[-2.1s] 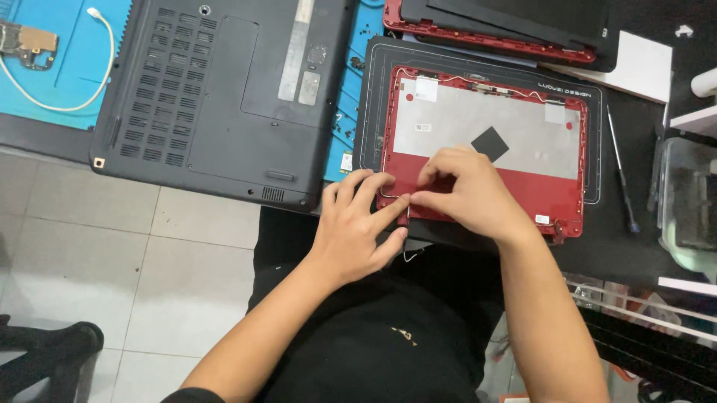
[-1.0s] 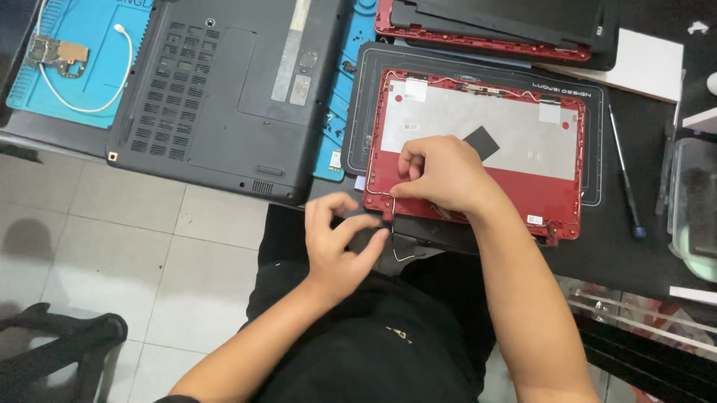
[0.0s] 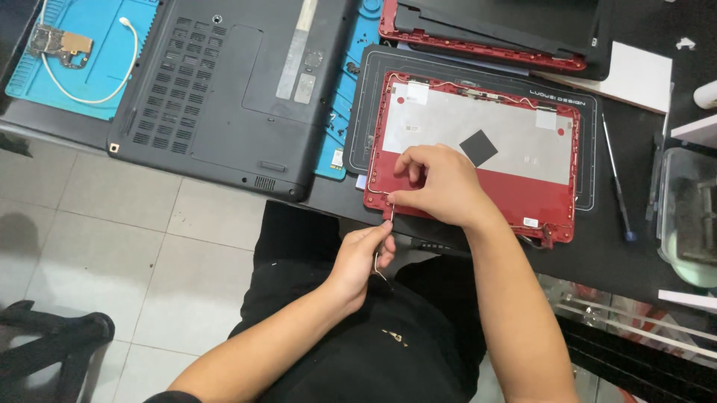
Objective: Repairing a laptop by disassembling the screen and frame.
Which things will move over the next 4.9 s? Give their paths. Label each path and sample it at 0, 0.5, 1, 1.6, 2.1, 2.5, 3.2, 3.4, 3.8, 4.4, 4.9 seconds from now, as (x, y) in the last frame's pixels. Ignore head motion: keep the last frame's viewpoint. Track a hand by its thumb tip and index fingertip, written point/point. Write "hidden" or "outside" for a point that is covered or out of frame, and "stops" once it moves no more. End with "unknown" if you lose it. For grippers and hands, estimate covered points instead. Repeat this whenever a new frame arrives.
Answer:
red laptop lid cover: (474, 156) (473, 154) (474, 152) (473, 153) (480, 156) (479, 154) (486, 159) (489, 158) (490, 160) (492, 157) (496, 157)
thin antenna wire: (384, 238) (390, 244) (394, 244) (389, 234) (391, 235) (391, 231) (400, 223) (409, 244) stops
display cable with gold connector: (444, 216) (444, 216) (444, 216) (444, 216) (444, 216) (444, 216) (456, 206) (450, 217) (465, 225) (448, 211) (448, 209)
left hand: (387, 224)/(389, 249) (387, 226)/(397, 247) (391, 229)/(403, 240) (391, 231)/(400, 241) (390, 242)/(393, 250) (389, 245)/(383, 247) (392, 247)/(400, 233) (406, 253)/(414, 235) (452, 222)/(458, 210) (437, 203)/(449, 191) (427, 204)/(438, 181)
right hand: (392, 201)/(402, 177) (390, 206)/(401, 175) (390, 205)/(403, 176) (394, 211)/(400, 194) (428, 217)/(433, 193) (446, 221)/(459, 201) (461, 211)/(469, 207) (473, 224)/(476, 214) (487, 240)/(489, 229) (483, 247)/(477, 222) (474, 232)/(474, 215)

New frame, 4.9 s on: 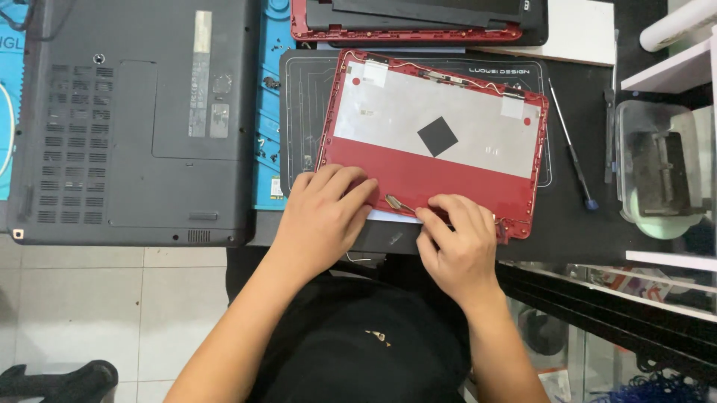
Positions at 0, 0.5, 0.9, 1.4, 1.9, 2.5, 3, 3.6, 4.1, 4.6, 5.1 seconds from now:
red laptop lid cover: (431, 143) (433, 140) (433, 139) (435, 144) (430, 147) (427, 143) (420, 138) (419, 137) (417, 139) (418, 139) (433, 217)
LCD screen panel: (419, 10) (419, 10) (419, 10) (419, 10) outside outside outside outside outside outside (472, 133)
left hand: (367, 211)/(373, 185) (369, 210)/(370, 187) (369, 212)/(369, 188) (380, 223)/(373, 178) (380, 225)/(365, 180) (379, 226)/(362, 179) (329, 219)/(321, 197) (343, 211)/(330, 194) (345, 211)/(331, 195) (344, 206)/(320, 167) (374, 172)/(374, 165)
right hand: (426, 226)/(421, 210) (414, 204)/(421, 200) (420, 207)/(430, 198) (524, 193)/(542, 177) outside outside outside outside outside (712, 47)/outside (561, 115)/(604, 42)

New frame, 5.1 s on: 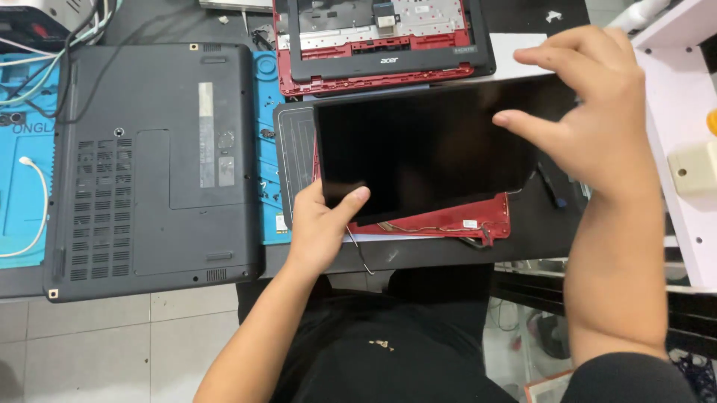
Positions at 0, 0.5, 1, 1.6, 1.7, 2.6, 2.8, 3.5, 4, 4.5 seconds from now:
red laptop lid cover: (420, 193) (420, 193) (420, 193) (413, 172) (412, 171) (432, 179) (438, 215) (402, 221) (385, 226) (412, 201)
LCD screen panel: (431, 148) (430, 148) (418, 160) (411, 169) (410, 169) (429, 177) (436, 216) (402, 224) (393, 229) (420, 202)
thin antenna wire: (360, 251) (360, 251) (360, 251) (360, 251) (360, 251) (375, 262) (404, 324) hidden hidden hidden
display cable with gold connector: (390, 226) (390, 226) (390, 226) (390, 226) (390, 226) (410, 248) (434, 306) (485, 241) (451, 179) (452, 142)
left hand: (363, 192)/(362, 187) (349, 181)/(350, 169) (351, 177)/(318, 132) (347, 176)/(316, 143) (345, 172)/(314, 148) (358, 176)/(335, 143) (386, 169)/(359, 110) (351, 247)/(354, 241) (396, 277)/(386, 264) (448, 313)/(444, 299)
right hand: (504, 127)/(521, 70) (515, 173)/(527, 128) (483, 170)/(496, 138) (481, 173)/(509, 147) (489, 176)/(516, 157) (510, 199)/(516, 149) (524, 212)/(518, 152) (576, 148)/(594, 121) (485, 268)/(502, 236) (496, 214)/(508, 203)

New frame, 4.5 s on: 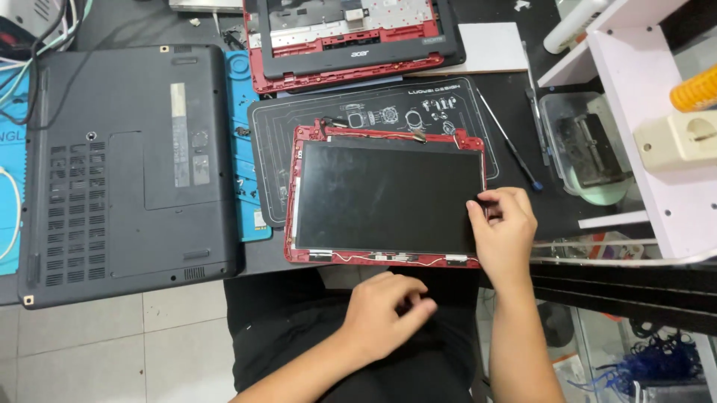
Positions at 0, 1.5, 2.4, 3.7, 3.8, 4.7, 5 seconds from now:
LCD screen panel: (389, 198) (388, 192) (385, 73) (363, 45) stops
display cable with gold connector: (420, 138) (412, 140) (412, 140) (399, 132) (397, 132) (402, 116) (403, 123)
left hand: (428, 308)/(424, 294) (330, 227)/(343, 201) (319, 98)/(315, 89) (314, 88)/(311, 83) (311, 87)/(308, 81) stops
right hand: (470, 206)/(481, 194) (457, 232)/(453, 214) (508, 112)/(513, 102) (409, 128)/(408, 126) stops

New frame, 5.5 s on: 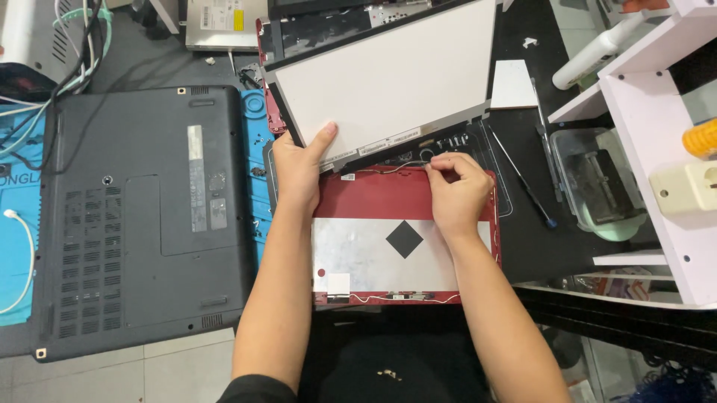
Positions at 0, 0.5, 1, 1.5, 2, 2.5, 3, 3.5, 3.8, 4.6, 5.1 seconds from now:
LCD screen panel: (387, 83) (382, 82) (377, 80) (372, 78) (367, 75) (366, 78) (364, 78) (365, 76) (371, 82) stops
display cable with gold connector: (423, 163) (420, 155) (416, 152) (421, 147) (418, 135) (418, 135) (419, 134) (420, 133) (422, 140) stops
left hand: (333, 126)/(328, 116) (333, 126)/(328, 118) (328, 125)/(324, 118) (326, 124)/(320, 116) (321, 124)/(315, 115) (318, 121)/(312, 113) (317, 121)/(310, 113) (318, 125)/(314, 117) (322, 126)/(317, 117) stops
right hand: (430, 162)/(433, 162) (428, 158)/(425, 155) (423, 155)/(421, 149) (425, 150)/(431, 136) (420, 144)/(422, 139) (424, 143)/(430, 138) (424, 139)/(431, 136) (425, 141)/(432, 141) (427, 141)/(436, 142) (429, 140)/(440, 142) (432, 139)/(444, 143)

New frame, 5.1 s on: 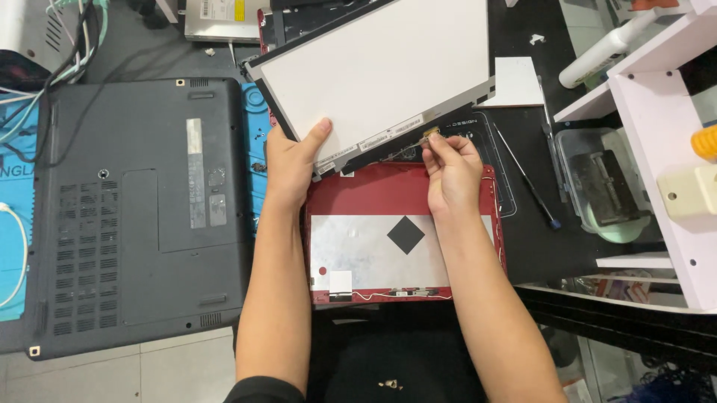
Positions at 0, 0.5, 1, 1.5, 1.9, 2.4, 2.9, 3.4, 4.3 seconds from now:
LCD screen panel: (375, 76) (377, 79) (388, 85) (379, 82) (378, 80) (379, 82) (381, 85) (371, 83) (372, 84)
left hand: (328, 122)/(322, 112) (328, 125)/(326, 114) (336, 135)/(334, 121) (329, 133)/(325, 119) (327, 130)/(324, 119) (325, 130)/(323, 118) (328, 133)/(325, 116) (322, 129)/(320, 117) (320, 130)/(316, 116)
right hand: (436, 137)/(448, 141) (435, 138)/(449, 135) (438, 136)/(447, 129) (437, 139)/(443, 133) (442, 136)/(441, 134) (441, 138)/(442, 139) (436, 140)/(441, 141) (437, 144)/(433, 133) (436, 144)/(442, 140)

